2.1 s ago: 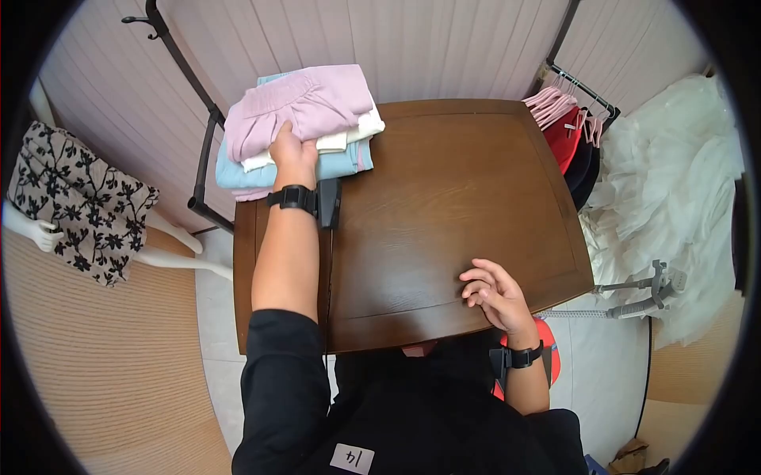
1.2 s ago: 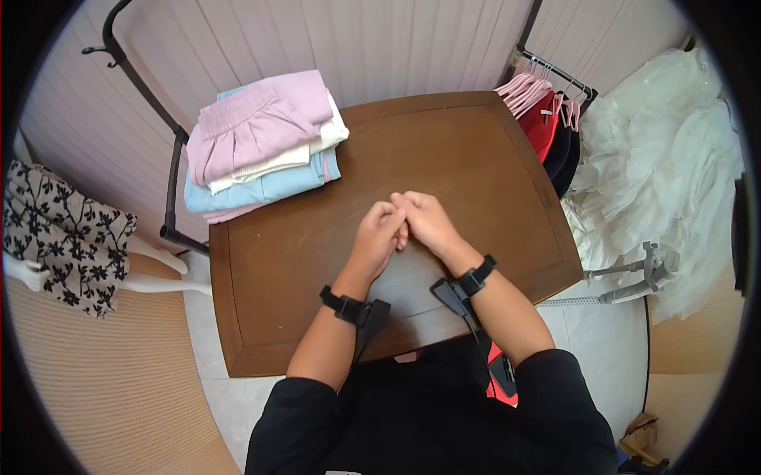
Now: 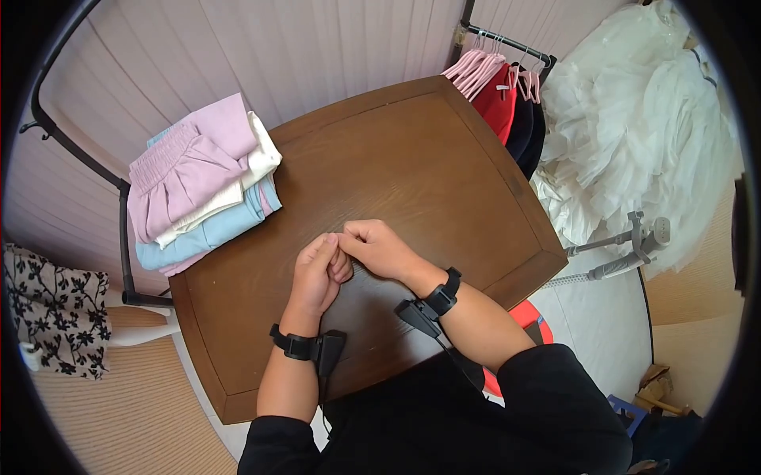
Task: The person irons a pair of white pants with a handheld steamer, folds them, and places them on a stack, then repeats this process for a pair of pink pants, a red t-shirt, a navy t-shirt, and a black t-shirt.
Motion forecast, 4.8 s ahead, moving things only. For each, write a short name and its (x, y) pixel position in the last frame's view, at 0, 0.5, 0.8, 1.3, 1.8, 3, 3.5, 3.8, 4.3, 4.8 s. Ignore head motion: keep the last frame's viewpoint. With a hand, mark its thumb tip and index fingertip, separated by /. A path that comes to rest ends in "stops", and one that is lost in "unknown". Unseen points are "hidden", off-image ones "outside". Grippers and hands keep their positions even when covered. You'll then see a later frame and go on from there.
red t-shirt: (496, 103) (496, 103) (496, 103) (496, 103) (496, 103) (529, 112) (621, 160) (596, 288) (460, 261) (444, 240)
pink hanger: (512, 76) (512, 76) (512, 76) (512, 76) (512, 76) (541, 52) hidden (554, 155) (413, 194) (401, 234)
left hand: (331, 233)/(332, 259) (334, 231)/(332, 257) (407, 194)/(404, 219) (446, 191)/(437, 215) (452, 195)/(435, 217) (454, 196)/(438, 217) (432, 172)/(418, 168) (237, 389)/(80, 336) (364, 233)/(364, 217) (359, 257)/(364, 245)
right hand: (338, 236)/(352, 253) (359, 207)/(377, 224) (408, 164)/(415, 190) (432, 127)/(436, 140) (506, 103)/(512, 111) (571, 105)/(571, 109) unknown

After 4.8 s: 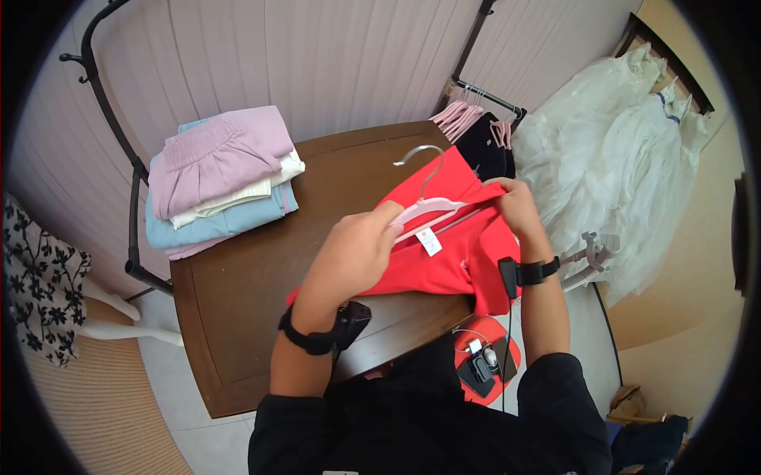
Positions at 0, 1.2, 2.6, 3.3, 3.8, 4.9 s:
red t-shirt: (434, 243) (421, 242) (421, 242) (421, 242) (421, 242) (421, 258)
pink hanger: (426, 210) (242, 160) (511, 142) (487, 125) (476, 129) (476, 129)
left hand: (395, 227)/(396, 221) (196, 196)/(209, 181) (366, 211)/(371, 216) (372, 214)/(371, 222) (372, 215)/(372, 224) (344, 351)/(327, 315)
right hand: (494, 197)/(483, 185) (441, 283)/(426, 245) (546, 187)/(535, 183) (490, 138)/(488, 139) (471, 271)/(467, 253) (457, 296)/(449, 279)

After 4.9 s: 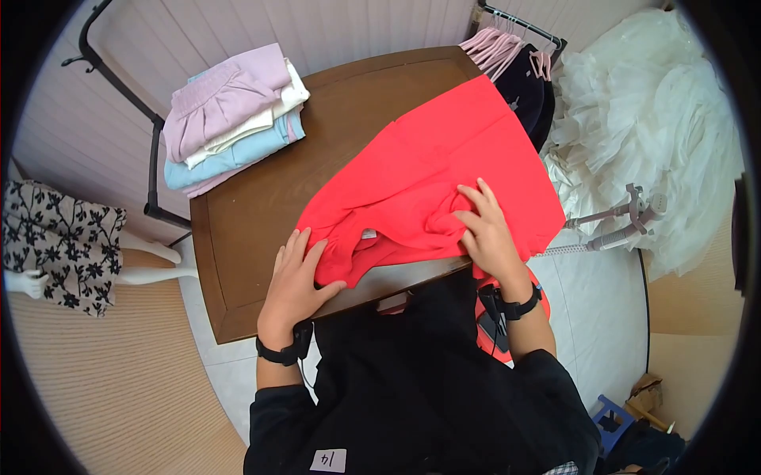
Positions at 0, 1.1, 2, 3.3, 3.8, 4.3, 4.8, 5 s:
red t-shirt: (428, 184) (241, 426) (417, 177) (411, 179) stops
white handheld steamer: (639, 223) (639, 223) (639, 223) (639, 223) (639, 223) (648, 223) (601, 164) (525, 146)

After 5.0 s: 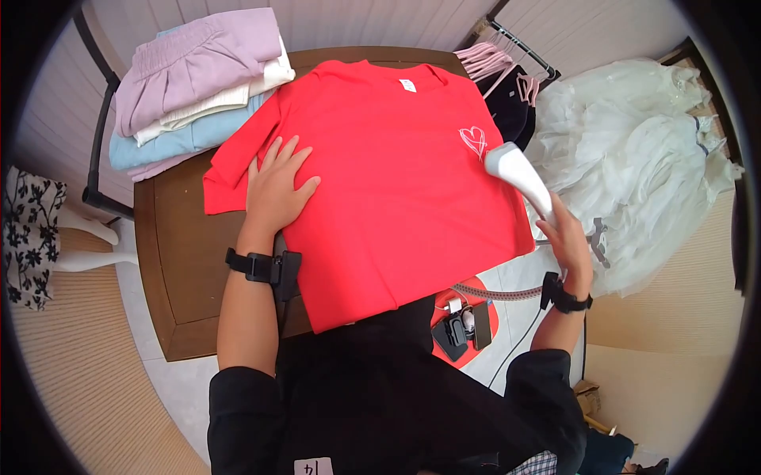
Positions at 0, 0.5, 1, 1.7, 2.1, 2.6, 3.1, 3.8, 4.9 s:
white handheld steamer: (526, 180) (464, 113) (469, 208) (364, 215) (382, 221) (427, 245) (519, 298) (455, 222) (534, 253)
left hand: (313, 182)/(306, 149) (314, 180)/(305, 149) (314, 182)/(304, 149) (358, 224)/(372, 179) (363, 223)/(382, 182) (416, 251)/(426, 243) (473, 328)/(479, 309) (426, 224)/(425, 204) (475, 263)/(490, 252)
right hand: (541, 223)/(549, 191) (491, 143)/(497, 128) (518, 251)/(516, 210) (413, 250)/(413, 200) (445, 283)/(447, 246) (489, 273)/(470, 239) (509, 151)/(504, 149) stops

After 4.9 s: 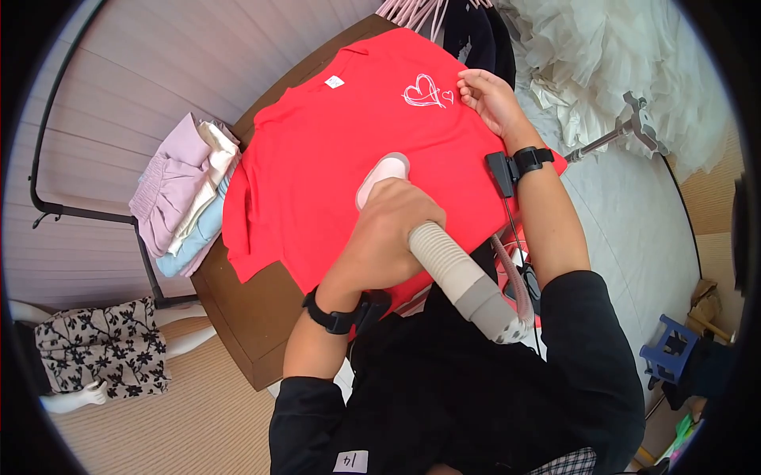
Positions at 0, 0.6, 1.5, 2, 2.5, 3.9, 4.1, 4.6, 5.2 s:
white handheld steamer: (422, 235) (355, 187) (453, 133) (446, 301) (330, 325) (406, 191) (425, 222) (692, 132) (645, 150)
left hand: (431, 243)/(434, 227) (361, 189)/(354, 168) (439, 141)/(444, 109) (473, 303)/(461, 280) (355, 313)/(322, 306) (282, 228)/(291, 221) (283, 228)/(293, 221) unknown
right hand: (467, 74)/(461, 75) (466, 75)/(460, 75) (467, 76)/(459, 77) (467, 76)/(460, 76) (465, 72)/(457, 72) (499, 247)/(491, 199) (527, 257)/(519, 216) (647, 175)/(655, 171) (607, 167)/(619, 168)

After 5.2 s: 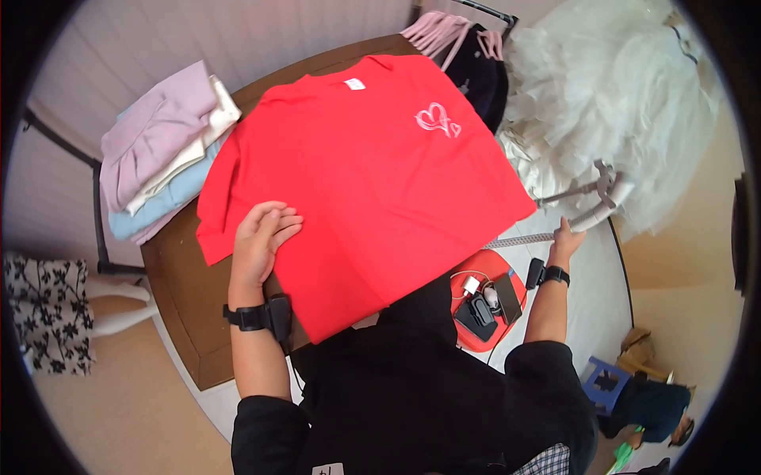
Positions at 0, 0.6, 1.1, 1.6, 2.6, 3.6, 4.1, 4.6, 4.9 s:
red t-shirt: (363, 190) (359, 183) (397, 173) (422, 180) (491, 263) (305, 184) (329, 222) (377, 208) (383, 218)
left hand: (273, 210)/(283, 205) (226, 207)/(217, 202) (358, 277)/(365, 271) (323, 263)/(333, 259) (413, 204)/(418, 198) unknown
right hand: (566, 216)/(576, 219) (547, 170)/(554, 158) (343, 172)/(343, 157) (341, 201)/(326, 195) (546, 408)/(559, 401) unknown

